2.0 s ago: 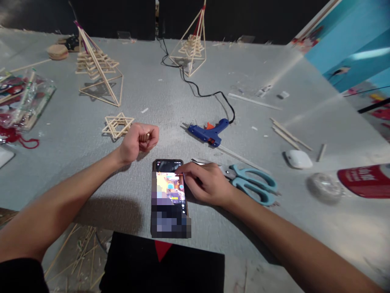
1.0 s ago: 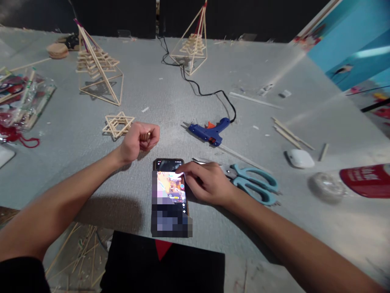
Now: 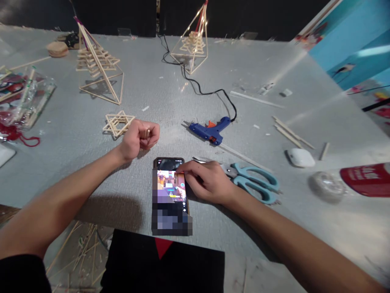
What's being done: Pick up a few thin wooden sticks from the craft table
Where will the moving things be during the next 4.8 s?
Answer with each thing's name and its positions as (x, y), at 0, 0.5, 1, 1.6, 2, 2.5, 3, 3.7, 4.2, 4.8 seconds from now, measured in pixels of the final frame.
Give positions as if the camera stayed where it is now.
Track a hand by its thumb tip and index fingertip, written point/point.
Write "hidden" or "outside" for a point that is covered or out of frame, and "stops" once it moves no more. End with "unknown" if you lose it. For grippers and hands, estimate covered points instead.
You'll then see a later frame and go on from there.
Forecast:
left hand: (152, 126)/(148, 145) (151, 121)/(147, 144) (154, 129)/(147, 144) (152, 123)/(149, 136) (153, 129)/(149, 139) stops

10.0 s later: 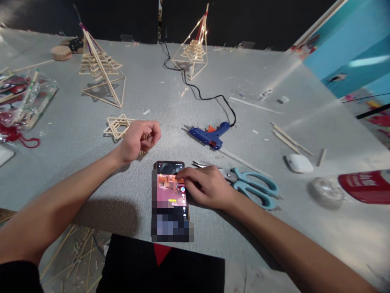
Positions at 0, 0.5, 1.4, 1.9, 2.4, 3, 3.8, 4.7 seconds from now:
left hand: (152, 134)/(151, 144) (153, 134)/(151, 145) (153, 135)/(151, 145) (152, 135)/(151, 145) (153, 134)/(150, 145) (152, 131)/(152, 147) (150, 131)/(153, 135) (153, 133)/(149, 143)
right hand: (186, 179)/(178, 179) (186, 179)/(178, 179) (186, 179)/(179, 179) (186, 179)/(178, 179) (185, 179)/(178, 179) (186, 179)/(178, 178) (192, 169)/(183, 165) (191, 172)/(182, 168)

